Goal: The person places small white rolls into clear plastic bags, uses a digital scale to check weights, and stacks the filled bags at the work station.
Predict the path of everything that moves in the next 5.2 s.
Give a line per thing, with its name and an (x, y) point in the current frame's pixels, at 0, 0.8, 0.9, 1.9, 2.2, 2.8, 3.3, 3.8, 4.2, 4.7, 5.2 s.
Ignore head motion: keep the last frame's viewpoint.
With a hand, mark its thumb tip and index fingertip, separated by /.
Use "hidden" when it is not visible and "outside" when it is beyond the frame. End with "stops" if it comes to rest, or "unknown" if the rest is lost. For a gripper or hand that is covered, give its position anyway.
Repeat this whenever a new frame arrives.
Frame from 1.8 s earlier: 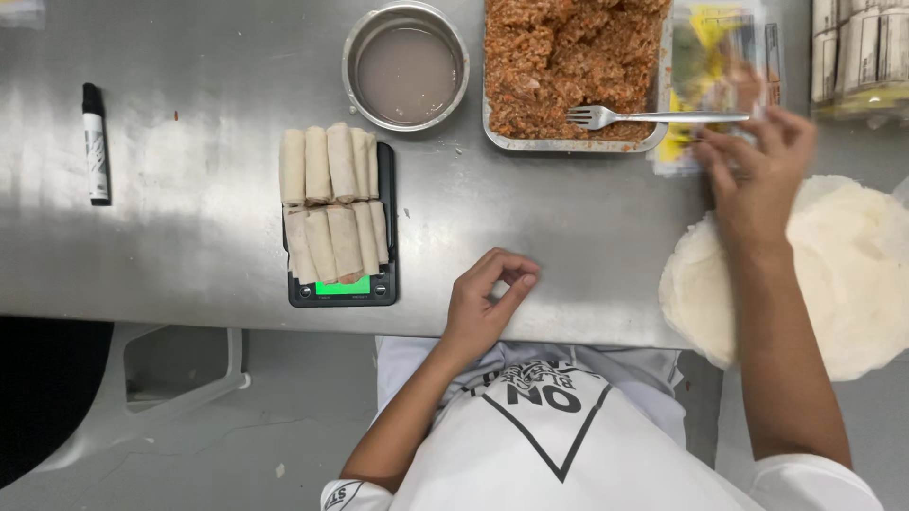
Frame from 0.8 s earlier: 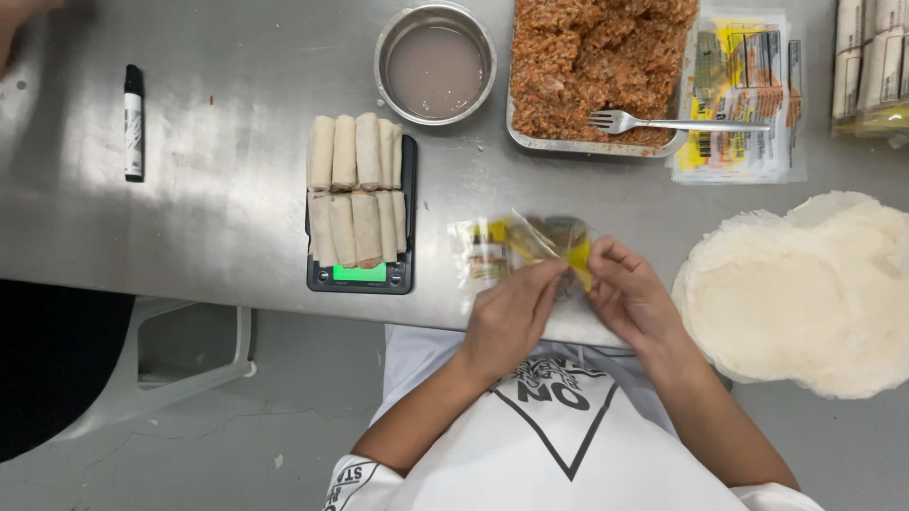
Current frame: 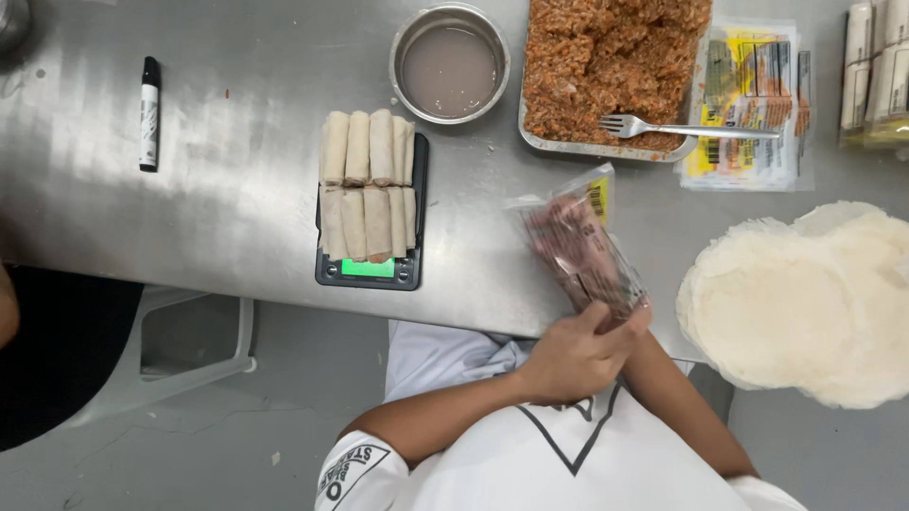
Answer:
clear plastic bag with yellow print: (579, 244) (551, 254) (546, 254) (544, 243) stops
bunch of four white rolls: (393, 221) (393, 221) (393, 221) (418, 281) (396, 301) (489, 285) (520, 275) (532, 283) (528, 281) (516, 281) (516, 278)
left hand: (629, 340)/(651, 309) (560, 326)/(520, 242) (552, 336)/(510, 254) (415, 276)/(419, 259) (389, 296)/(390, 277) (485, 283)/(478, 251) (495, 278)/(489, 253) (513, 280)/(521, 240) (515, 284)/(512, 256) (528, 297)/(509, 264) (530, 290)/(506, 252)
right hand: (557, 243)/(540, 242) (636, 236)/(624, 226) (614, 235)/(595, 225) (422, 325)/(398, 276) (386, 253)/(384, 224) (490, 319)/(495, 287) (541, 287)/(575, 274) (533, 311)/(569, 287) (544, 306)/(561, 284) (542, 304)/(546, 277) (559, 289)/(565, 259)

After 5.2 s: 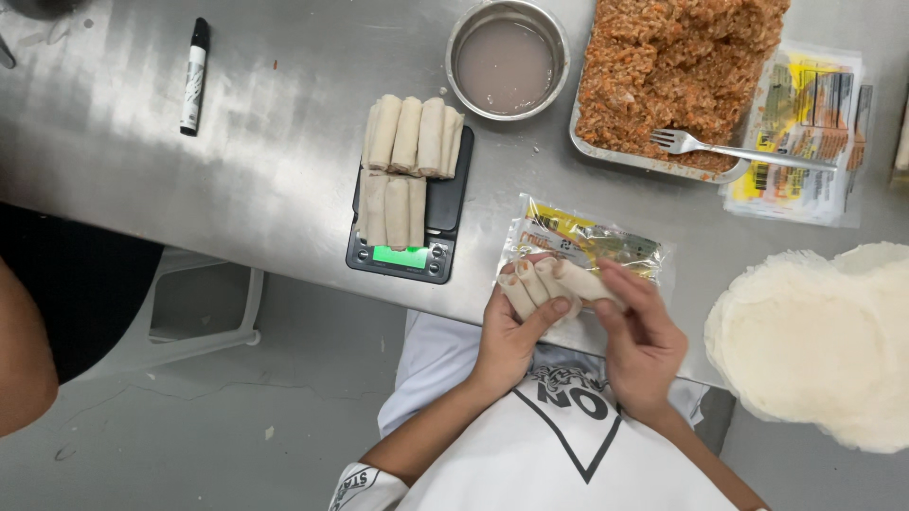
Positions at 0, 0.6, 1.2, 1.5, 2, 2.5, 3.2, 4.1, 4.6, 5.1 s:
clear plastic bag with yellow print: (589, 251) (589, 251) (589, 251) (589, 251) (603, 263) (598, 264) (597, 257) (576, 278) (570, 271) (570, 271)
bunch of four white rolls: (548, 285) (539, 284) (583, 290) (619, 353) (656, 284) (626, 282) (576, 269) (530, 262) stops
left hand: (565, 299)/(543, 258) (561, 294)/(540, 257) (570, 351)/(549, 241) (587, 384)/(611, 310) (612, 276)/(619, 230) (623, 288)/(630, 231) (685, 352)/(683, 326) (579, 321)/(575, 269) (438, 235)/(421, 218) (394, 220)/(381, 209)
right hand: (595, 301)/(606, 272) (559, 311)/(576, 275) (586, 337)/(593, 252) (631, 406)/(624, 322) (676, 327)/(664, 256) (641, 328)/(643, 262) (591, 325)/(591, 257) (571, 304)/(567, 250) (710, 281)/(708, 258) (433, 277)/(436, 213)

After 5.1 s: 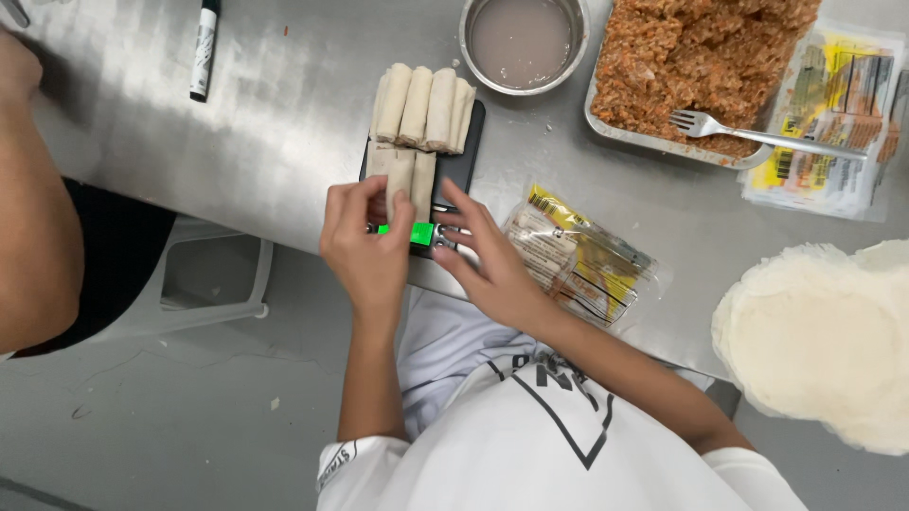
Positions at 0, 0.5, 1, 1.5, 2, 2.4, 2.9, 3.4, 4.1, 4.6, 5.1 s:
clear plastic bag with yellow print: (582, 260) (582, 260) (582, 260) (582, 260) (590, 255) (584, 263) (555, 263) (549, 253) (555, 241) (550, 249) (565, 249)
bunch of four white rolls: (540, 246) (540, 246) (540, 246) (540, 246) (551, 255) (551, 274) (507, 273) (499, 260) (523, 246) (496, 251) (512, 247)
pair of white rolls: (408, 182) (480, 238) (561, 267) (620, 352) (613, 253) (598, 251) hidden hidden (539, 214) (542, 211) (545, 209)
left hand: (401, 194)/(388, 182) (470, 252)/(451, 223) (558, 289)/(533, 232) (604, 365)/(608, 332) (541, 208)/(538, 186) (548, 236)/(551, 214) (627, 231)/(614, 229) (620, 227)/(607, 215) (552, 253)/(497, 184) (604, 229)/(596, 224) (559, 240)/(546, 188)
right hand: (439, 253)/(443, 188) (493, 255)/(485, 221) (595, 282)/(571, 257) (625, 382)/(625, 332) (624, 291)/(633, 261) (630, 287)/(615, 247) (634, 268)/(673, 216) (627, 266)/(638, 206) (604, 270)/(622, 207) (620, 252)/(626, 199) (602, 305)/(615, 215)

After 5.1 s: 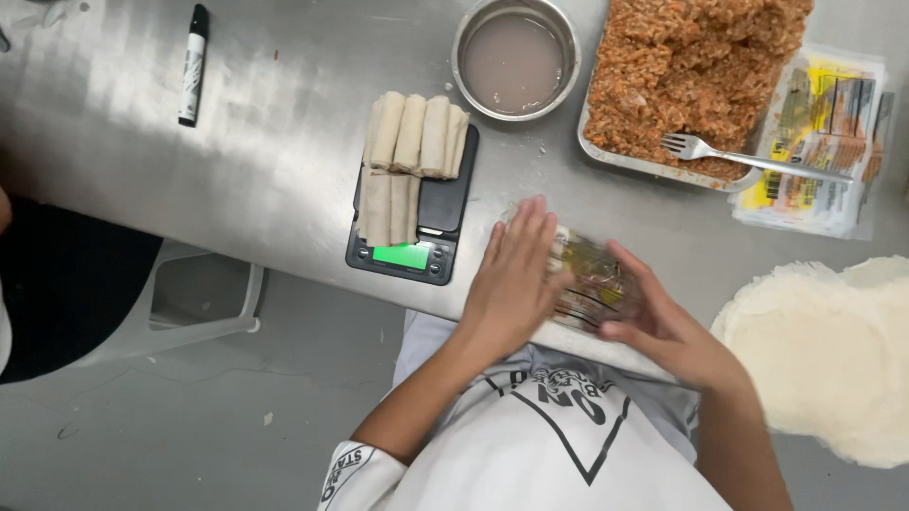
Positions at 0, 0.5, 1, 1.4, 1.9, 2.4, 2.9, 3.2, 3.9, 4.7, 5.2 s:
bunch of four white rolls: (512, 270) (532, 266) stops
bunch of four white rolls: (386, 207) (465, 232) (610, 290) (620, 289) (608, 279) (609, 290) (622, 298) (628, 288) (618, 298) (615, 306) (600, 304)
pair of white rolls: hidden hidden (648, 298) (672, 298) (674, 301) (784, 258) stops
left hand: (559, 264)/(545, 212) (490, 251)/(442, 218) (626, 318)/(620, 275) (653, 307)/(636, 285) (641, 285)/(621, 277) (653, 300)/(635, 296) (656, 309)/(655, 261) (626, 304)/(638, 272) (607, 307)/(604, 276) (623, 309)/(629, 266) (621, 307)/(617, 257)
right hand: (603, 328)/(614, 238) (598, 326)/(599, 290) (644, 310)/(663, 290) (720, 285)/(735, 268) (646, 323)/(652, 306) (631, 319)/(656, 282) (631, 322)/(659, 288) (615, 317)/(658, 272) (601, 332)/(660, 281) (629, 329)/(655, 292) (610, 336)/(634, 297)

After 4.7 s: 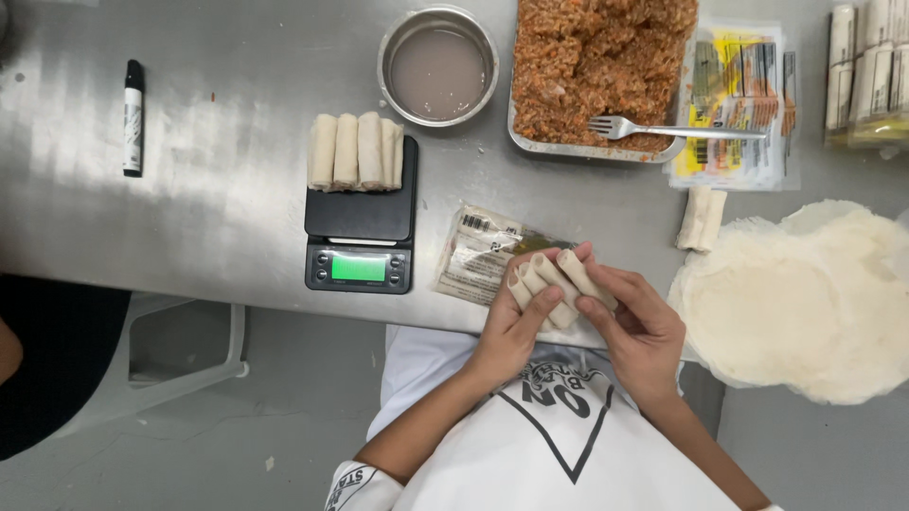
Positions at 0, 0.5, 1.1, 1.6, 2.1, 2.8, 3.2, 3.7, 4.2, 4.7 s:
clear plastic bag with yellow print: (500, 257) (500, 257) (516, 262) (519, 263) (531, 268) (528, 269) (533, 267) (528, 271) (524, 268) (516, 284)
bunch of four white rolls: (558, 287) (543, 287) (632, 298) (648, 282) (593, 304) (545, 292) stops
pair of white rolls: (700, 219) (700, 219) (700, 219) (700, 219) (700, 219) (700, 219) (695, 217) (595, 281) (552, 248) (538, 255)
left hand: (561, 288)/(561, 247) (559, 286)/(552, 240) (569, 296)/(560, 293) (543, 274)/(536, 265) (538, 268)/(544, 250) (529, 262)/(531, 215) (533, 257)/(531, 206) (536, 260)/(531, 209) (545, 266)/(521, 203) (372, 160)/(346, 145)
right hand: (576, 307)/(592, 267) (558, 316)/(572, 276) (640, 337)/(668, 288) (655, 320)/(686, 274) (598, 333)/(611, 283) (555, 314)/(551, 273) (670, 226)/(719, 192) (583, 304)/(587, 280) (586, 288)/(606, 240) (613, 256)/(633, 215)

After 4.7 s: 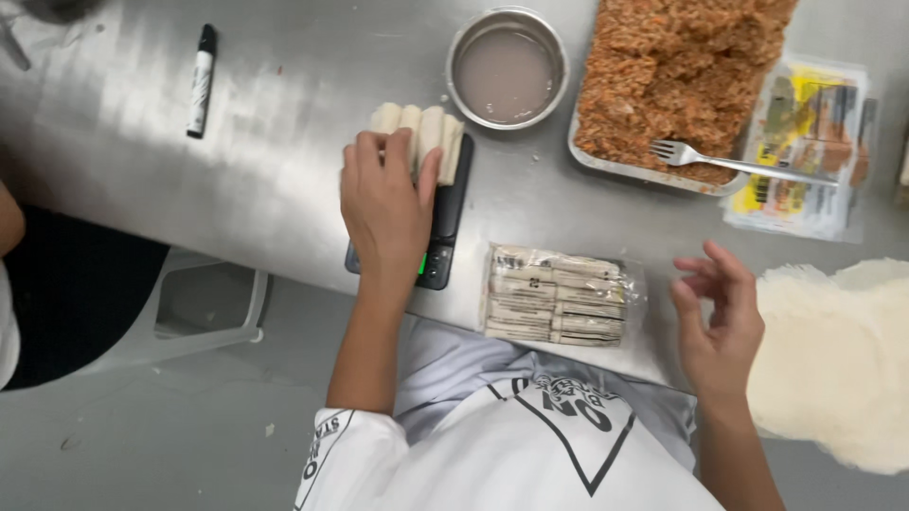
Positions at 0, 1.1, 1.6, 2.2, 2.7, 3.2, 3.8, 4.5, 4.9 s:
clear plastic bag with yellow print: (560, 297) (655, 281) (746, 302) outside outside outside outside hidden hidden
clear plastic bag with yellow print: hidden hidden hidden (844, 143) (786, 221) (598, 292) (584, 294) (562, 280) (595, 334)
clear plastic bag with yellow print: hidden hidden hidden hidden (781, 220) (616, 284) (804, 184) (807, 152) (807, 152)
left hand: (439, 154)/(416, 136) (647, 329)/(656, 259) (640, 309)/(640, 271) (635, 299)/(641, 279) (611, 285)/(623, 268) (569, 263)/(578, 251) (543, 269)/(565, 247) (628, 321)/(619, 283) (605, 326)/(605, 270)
right hand: (666, 284)/(694, 246) (637, 248)/(651, 201) (837, 320)/(905, 297) outside (722, 266)/(719, 255) (613, 304)/(661, 230) (848, 173)/(871, 127) (605, 288)/(612, 290) (597, 321)/(604, 314)

